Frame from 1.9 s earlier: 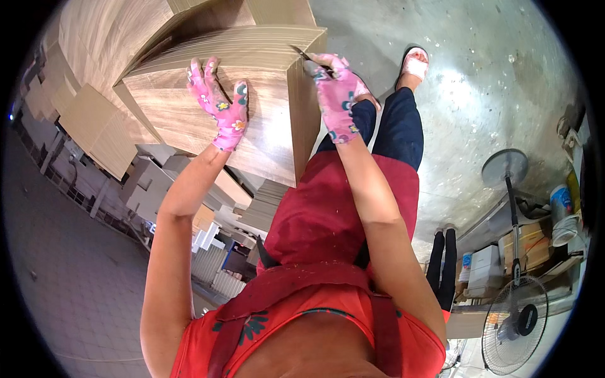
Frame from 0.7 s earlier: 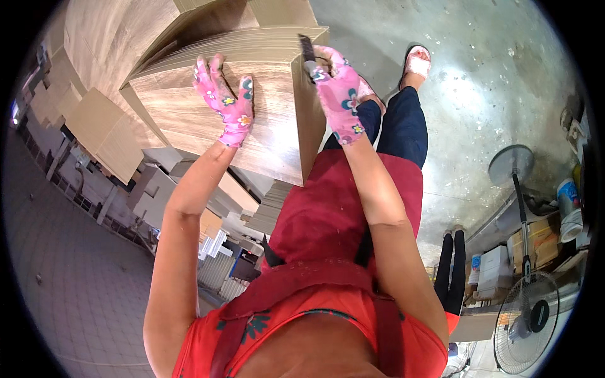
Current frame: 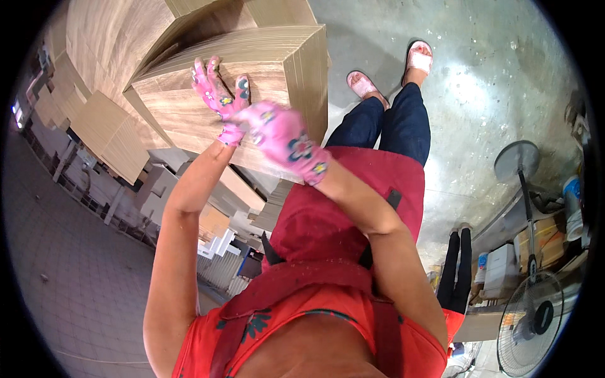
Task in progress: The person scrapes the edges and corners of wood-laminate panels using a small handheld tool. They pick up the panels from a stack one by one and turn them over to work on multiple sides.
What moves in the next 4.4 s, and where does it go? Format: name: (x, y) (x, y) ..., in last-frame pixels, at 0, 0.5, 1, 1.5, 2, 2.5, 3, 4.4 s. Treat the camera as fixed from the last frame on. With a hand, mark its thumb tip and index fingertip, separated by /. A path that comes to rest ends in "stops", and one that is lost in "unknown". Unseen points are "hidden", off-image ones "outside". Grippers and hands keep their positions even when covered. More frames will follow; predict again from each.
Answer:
small metal scraper blade: (225, 120) (300, 48) (291, 57) (292, 63) (293, 63) (295, 65) (297, 64) (301, 60)
left hand: (249, 76)/(220, 59) (264, 75)/(249, 47) (273, 66)/(272, 53) (277, 68)/(277, 54) (272, 67)/(274, 55) unknown
right hand: (249, 127)/(239, 120) (305, 61)/(304, 50) (299, 74)/(299, 61) (309, 73)/(301, 63) (299, 73)/(298, 64) (301, 71)/(302, 63) (312, 69)/(306, 59) (310, 68)/(308, 60)

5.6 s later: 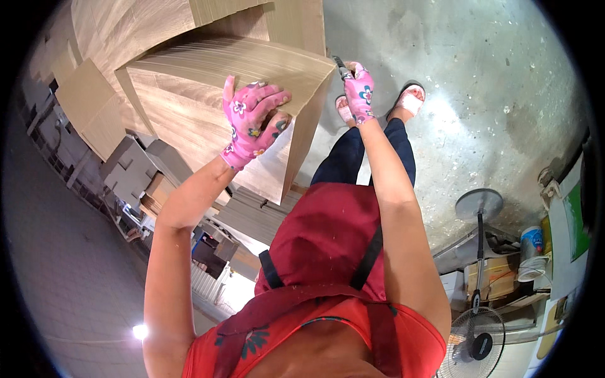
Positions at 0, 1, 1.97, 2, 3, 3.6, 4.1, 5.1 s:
small metal scraper blade: (339, 63) (345, 64) (287, 159) (308, 145) (365, 202) (336, 201) (306, 171) (309, 128)
left hand: (285, 114)/(287, 97) (281, 109)/(287, 94) (275, 108)/(271, 74) (275, 108)/(271, 75) (223, 109)/(203, 86) (194, 178)/(184, 169) (217, 161)/(220, 140) (290, 170)/(311, 164)
right hand: (346, 69)/(345, 63) (354, 73)/(351, 65) (318, 155)/(307, 144) (324, 151)/(315, 135) (361, 206)/(361, 201) (333, 202)/(331, 198) (304, 172)/(304, 169) (305, 126)/(303, 123)

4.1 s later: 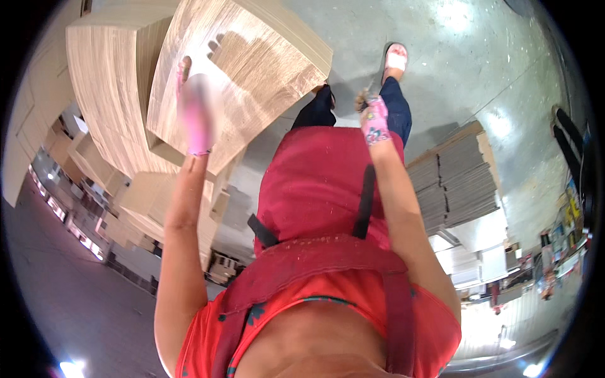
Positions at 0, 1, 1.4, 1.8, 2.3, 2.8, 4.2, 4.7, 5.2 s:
small metal scraper blade: (368, 90) (332, 62) (326, 47) (331, 48) (340, 51) (318, 81) (330, 52) stops
left hand: (195, 79)/(186, 61) (264, 25)/(266, 3) (263, 26)/(268, 4) (255, 26)/(266, 6) (266, 29)/(265, 4) (263, 27)/(268, 16) (257, 26)/(258, 15) (258, 24)/(259, 13) (261, 26)/(263, 14)
right hand: (367, 92)/(366, 91) (326, 63)/(321, 61) (325, 50)/(317, 49) (325, 51)/(322, 50) (338, 53)/(331, 50) (316, 89)/(311, 85) (321, 61)/(321, 55) (324, 63)/(322, 59) (323, 64)/(321, 62)

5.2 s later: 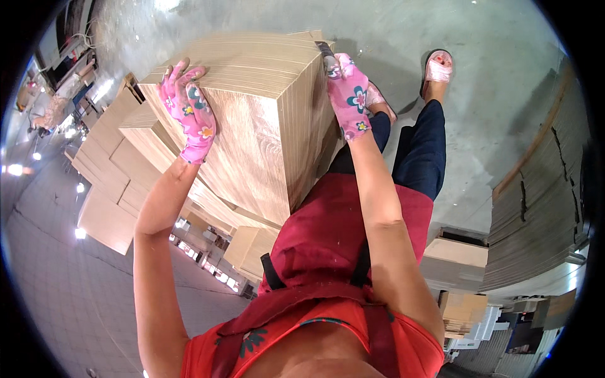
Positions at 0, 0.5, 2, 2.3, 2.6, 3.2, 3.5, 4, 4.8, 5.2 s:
small metal scraper blade: (325, 50) (336, 39) (337, 57) (340, 55) (323, 58) (335, 55) (335, 48) (337, 46) (285, 107) (294, 103)
right hand: (330, 65)/(328, 64) (340, 55)/(336, 51) (341, 70)/(337, 67) (340, 61)/(344, 60) (327, 69)/(324, 69) (337, 65)/(331, 66) (338, 50)/(337, 51) (339, 58)/(333, 57) (288, 118)/(290, 115) (298, 116)/(295, 107)

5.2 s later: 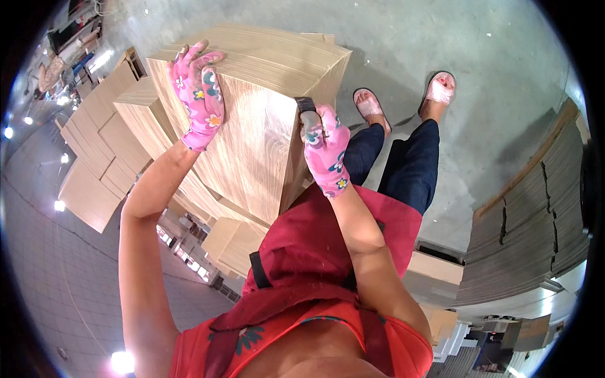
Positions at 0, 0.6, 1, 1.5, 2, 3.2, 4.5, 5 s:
small metal scraper blade: (305, 105) (311, 101) (306, 101) (318, 74) (350, 61) (341, 66) (335, 65) (355, 46)
right hand: (307, 118)/(305, 109) (312, 113)/(313, 109) (309, 115)/(312, 105) (327, 92)/(325, 85) (351, 71)/(350, 73) (346, 80)/(344, 76) (354, 81)/(348, 71) (365, 62)/(355, 51)

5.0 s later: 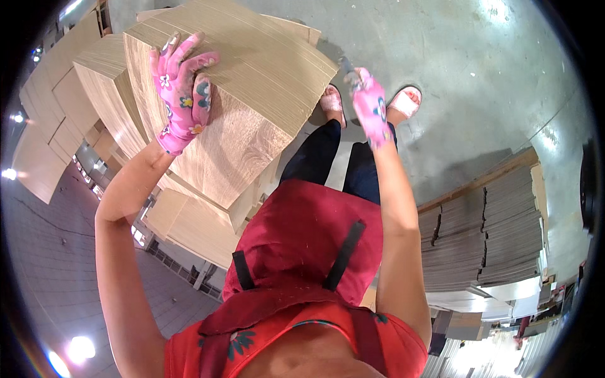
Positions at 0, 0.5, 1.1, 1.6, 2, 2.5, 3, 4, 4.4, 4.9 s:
small metal scraper blade: (347, 66) (345, 66) (331, 117) (324, 95) (276, 182) (293, 143) (311, 106) (311, 98) (311, 95) (288, 117)
right hand: (351, 84)/(345, 71) (351, 84)/(345, 73) (336, 116)/(332, 106) (341, 109)/(338, 96) (312, 156)/(304, 142) (294, 166)/(292, 161) (320, 125)/(321, 112) (295, 170)/(288, 162) (314, 119)/(316, 111) (315, 133)/(309, 124)

